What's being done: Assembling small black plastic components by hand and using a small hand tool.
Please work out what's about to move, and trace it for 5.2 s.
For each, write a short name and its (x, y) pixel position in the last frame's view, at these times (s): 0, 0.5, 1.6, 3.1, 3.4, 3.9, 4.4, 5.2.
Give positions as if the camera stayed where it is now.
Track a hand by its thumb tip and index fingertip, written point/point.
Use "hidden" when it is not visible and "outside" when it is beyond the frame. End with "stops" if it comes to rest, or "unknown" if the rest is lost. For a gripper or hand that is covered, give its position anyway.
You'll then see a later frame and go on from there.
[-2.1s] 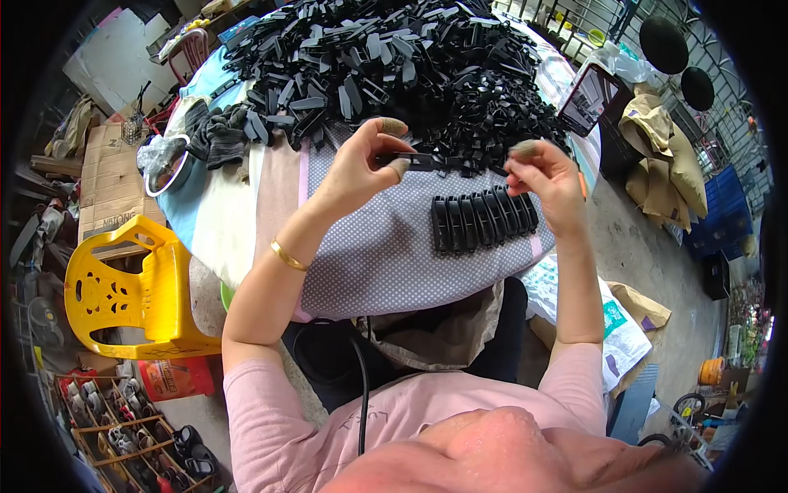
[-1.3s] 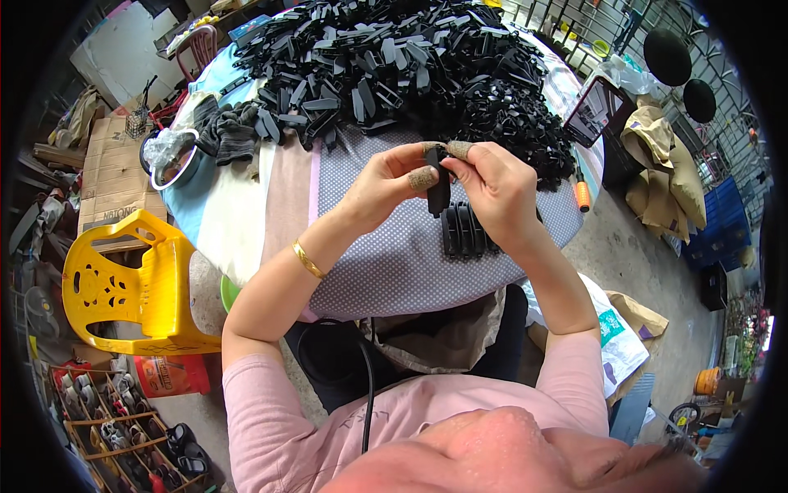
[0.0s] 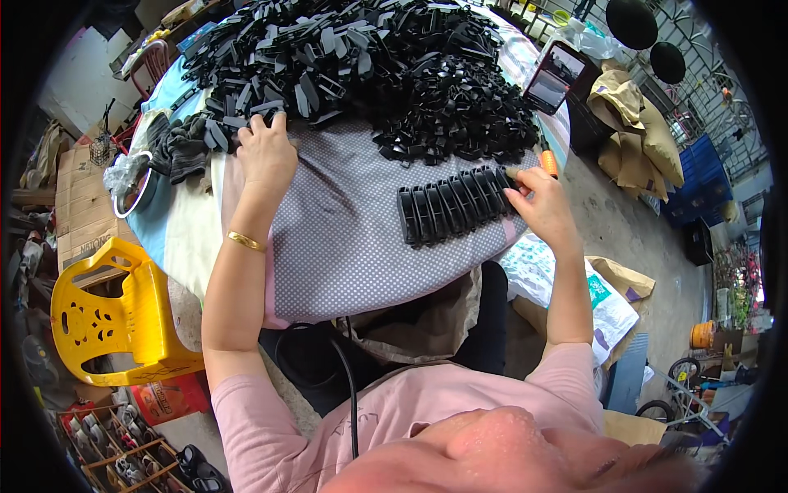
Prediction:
black plastic clip: hidden (269, 131) (368, 145) (379, 204) (384, 203) (387, 217) stops
black plastic clip: hidden hidden hidden hidden hidden (330, 116) (355, 137) (365, 149)
left hand: (288, 143)/(276, 118) (265, 144)/(254, 115) (353, 143)/(376, 128) (345, 143)/(339, 120) (322, 124)/(317, 114) (329, 131)/(324, 114) (350, 115)/(372, 120) (370, 134)/(385, 118)
right hand: (512, 192)/(514, 174) (517, 157)/(517, 147) (387, 158)/(385, 145) (381, 213)/(387, 198) (378, 220)/(395, 214) (384, 154)/(384, 145) (390, 134)/(387, 125) (393, 148)/(393, 136)

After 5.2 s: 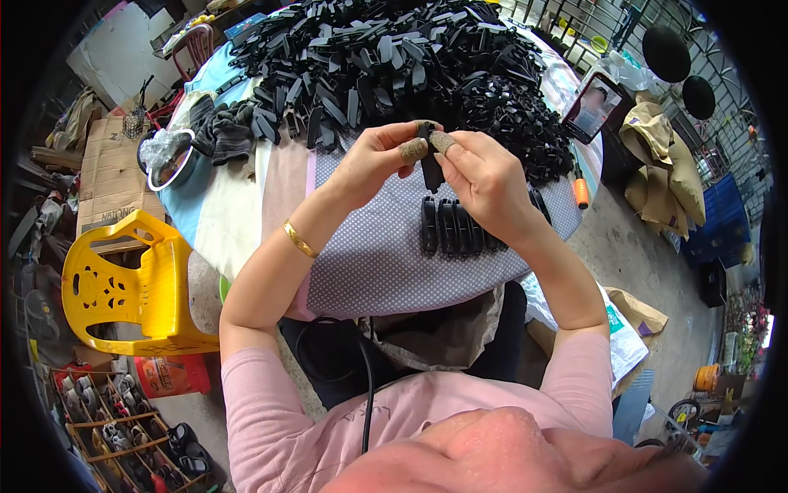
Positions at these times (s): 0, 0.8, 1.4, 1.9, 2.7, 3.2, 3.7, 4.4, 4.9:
black plastic clip: (430, 158) (409, 207) (417, 221) stops
black plastic clip: hidden hidden hidden (388, 133) (431, 139) (432, 153) (419, 151) (418, 154) (393, 206)
left hand: (424, 145)/(437, 131) (347, 121)/(351, 102) (335, 120)/(346, 108) (378, 106)/(394, 101) (424, 150)/(415, 136) (432, 157)/(439, 132) (431, 166)/(427, 135) (418, 140)/(421, 123) (393, 200)/(395, 196)
right hand: (444, 160)/(446, 149) (407, 213)/(411, 189) (428, 163)/(425, 156) (434, 124)/(430, 122) (454, 125)/(448, 122) (456, 126)/(459, 117) (441, 138)/(447, 132) (427, 154)/(435, 136) (450, 162)/(448, 154)

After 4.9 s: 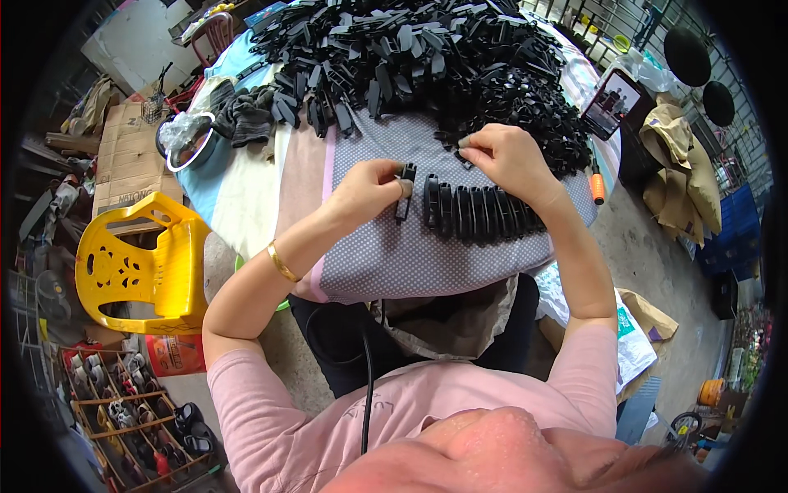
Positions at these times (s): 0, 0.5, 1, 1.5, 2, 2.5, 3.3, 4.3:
black plastic clip: (405, 191) (403, 203) (412, 216) stops
black plastic clip: hidden hidden hidden hidden (423, 128) (430, 143) (384, 194) (397, 213)
left hand: (405, 186)/(408, 182) (401, 196)/(412, 167) (424, 179)/(431, 168) (355, 116)/(333, 103) (423, 140)/(424, 123) (436, 157)/(435, 133) (378, 199)/(375, 164) (320, 118)/(304, 99)
right hand: (462, 150)/(461, 142) (466, 167)/(465, 162) (462, 153)/(463, 145) (441, 113)/(441, 103) (445, 125)/(449, 115) (441, 137)/(444, 126) (465, 137)/(462, 130) (458, 152)/(463, 147)

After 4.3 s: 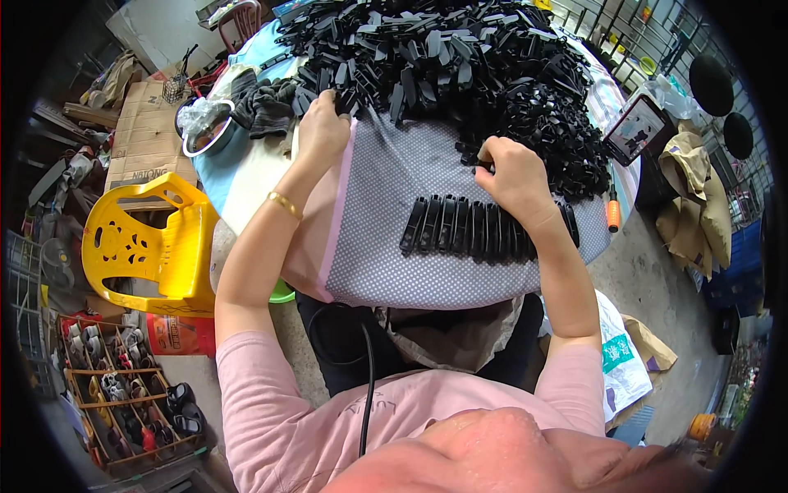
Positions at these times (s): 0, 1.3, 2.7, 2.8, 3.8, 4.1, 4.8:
black plastic clip: (341, 105) (454, 167) (399, 221) stops
black plastic clip: hidden hidden hidden hidden hidden (390, 110) (448, 132)
left hand: (346, 116)/(331, 94) (443, 158)/(454, 144) (400, 227)/(399, 180) (401, 227)/(398, 179) (365, 108)/(342, 94) (372, 123)/(382, 92) (420, 112)/(441, 114)
right hand: (482, 166)/(488, 161) (464, 155)/(475, 146) (478, 175)/(479, 170) (478, 174)/(478, 169) (466, 167)/(466, 160) (464, 155)/(461, 140) (473, 149)/(467, 143)

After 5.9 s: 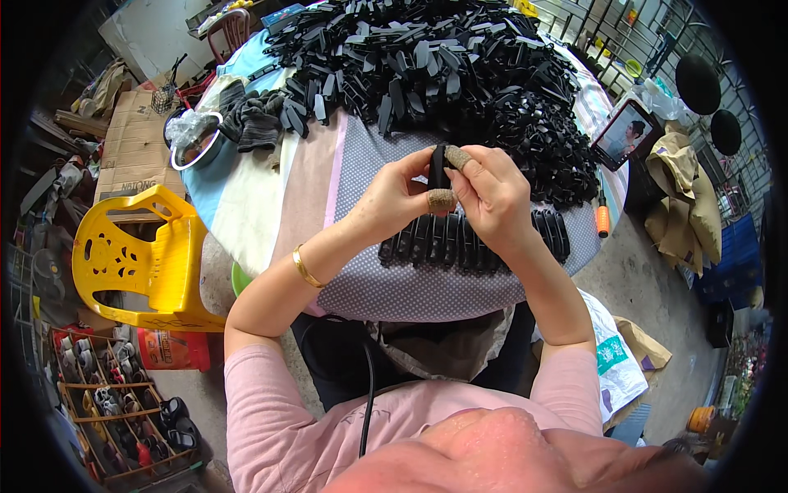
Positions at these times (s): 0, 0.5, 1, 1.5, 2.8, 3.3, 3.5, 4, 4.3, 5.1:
black plastic clip: (438, 175) (414, 170) (375, 229) stops
black plastic clip: hidden hidden hidden (319, 107) (445, 177) (429, 176) (414, 174) (361, 223) stops
left hand: (452, 197)/(452, 163) (417, 187)/(415, 155) (379, 228)/(376, 199) (332, 119)/(316, 114) (436, 163)/(450, 150) (423, 162)/(433, 147) (411, 159)/(419, 153) (367, 208)/(370, 190) (365, 182)/(365, 174) (426, 169)/(440, 135)
right hand: (453, 172)/(455, 159) (468, 158)/(465, 149) (470, 176)/(464, 169) (466, 164)/(458, 154) (463, 162)/(466, 153) (445, 180)/(444, 164) (467, 164)/(459, 149) (468, 181)/(473, 179) (469, 186)/(470, 178) (461, 159)/(463, 148)

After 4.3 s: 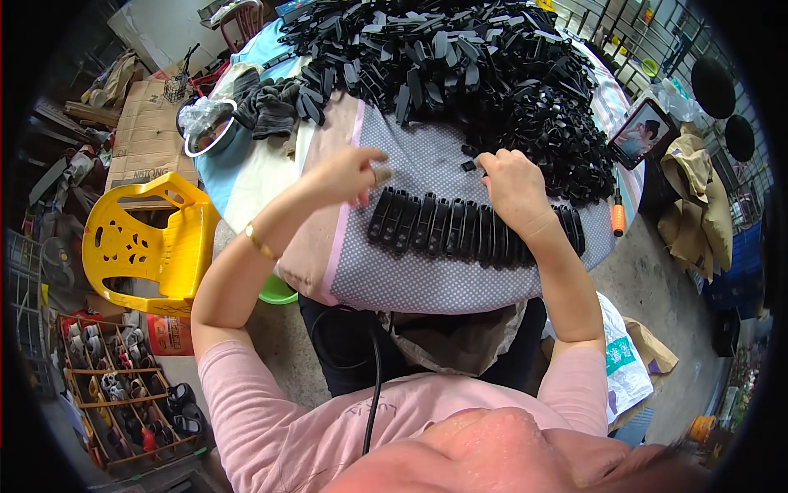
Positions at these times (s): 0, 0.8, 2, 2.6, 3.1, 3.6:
black plastic clip: hidden (455, 148) (380, 153) (360, 208) (365, 212) (365, 212)
black plastic clip: hidden hidden hidden hidden (399, 96) (415, 127)
left hand: (379, 171)/(379, 163) (441, 160)/(456, 126) (379, 134)/(394, 120) (356, 199)/(369, 179) (404, 114)/(387, 98) (410, 122)/(416, 116)
right hand: (484, 178)/(485, 170) (477, 150)/(479, 139) (488, 148)/(484, 136) (475, 177)/(471, 169) (467, 162)/(464, 153) (470, 153)/(471, 142)

